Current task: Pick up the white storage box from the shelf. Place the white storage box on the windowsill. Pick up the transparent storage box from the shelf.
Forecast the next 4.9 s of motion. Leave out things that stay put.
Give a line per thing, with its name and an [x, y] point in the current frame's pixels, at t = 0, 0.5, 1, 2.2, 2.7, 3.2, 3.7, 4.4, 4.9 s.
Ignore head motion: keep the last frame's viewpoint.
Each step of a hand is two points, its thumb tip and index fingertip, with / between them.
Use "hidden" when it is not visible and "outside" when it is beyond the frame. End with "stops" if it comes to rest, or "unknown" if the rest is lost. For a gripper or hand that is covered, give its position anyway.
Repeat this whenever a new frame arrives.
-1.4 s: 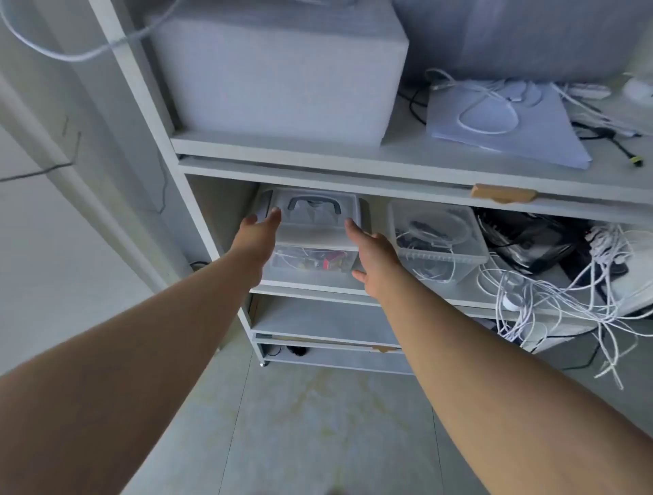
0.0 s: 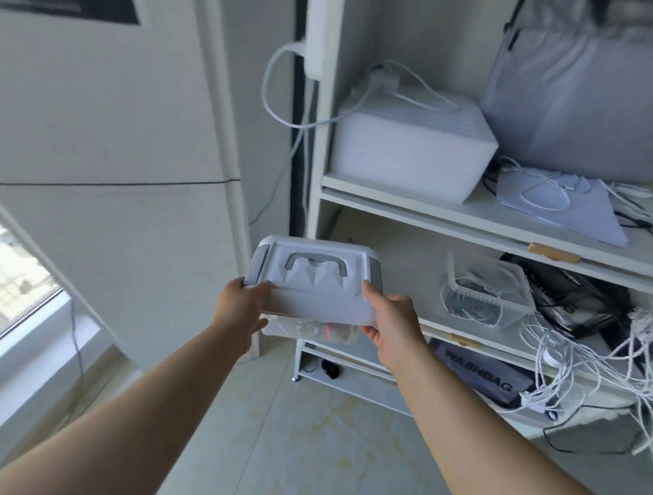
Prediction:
white storage box with gray handle: [313, 286] outside outside outside stops
left hand: [268, 283]/[262, 283] outside outside outside outside outside outside [429, 280]/[429, 278] [480, 278]/[456, 268]
right hand: [363, 283]/[362, 299] [55, 315]/[72, 330] outside outside outside outside [56, 208]/[90, 215] [533, 306]/[518, 304] [535, 287]/[537, 300]

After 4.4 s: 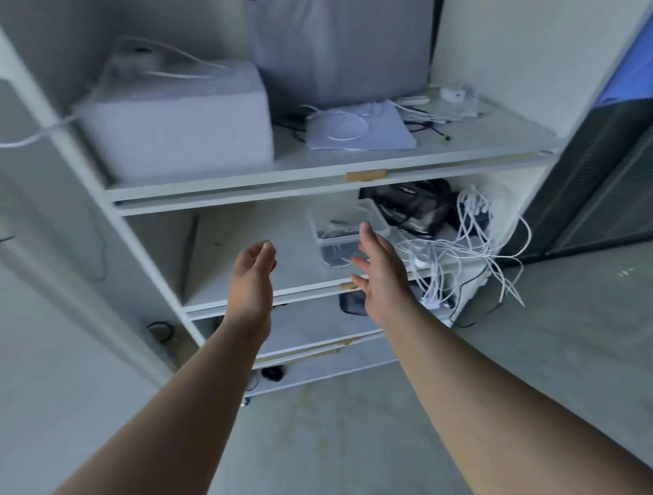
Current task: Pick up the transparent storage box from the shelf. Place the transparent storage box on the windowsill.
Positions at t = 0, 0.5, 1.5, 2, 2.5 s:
transparent storage box with cables: [347, 235] [363, 226] [214, 314] outside outside
left hand: [270, 246]/[274, 244] [339, 222]/[320, 223] [163, 349]/[168, 336] outside outside
right hand: [361, 226]/[356, 230] [383, 210]/[394, 220] [246, 301]/[266, 291] outside outside

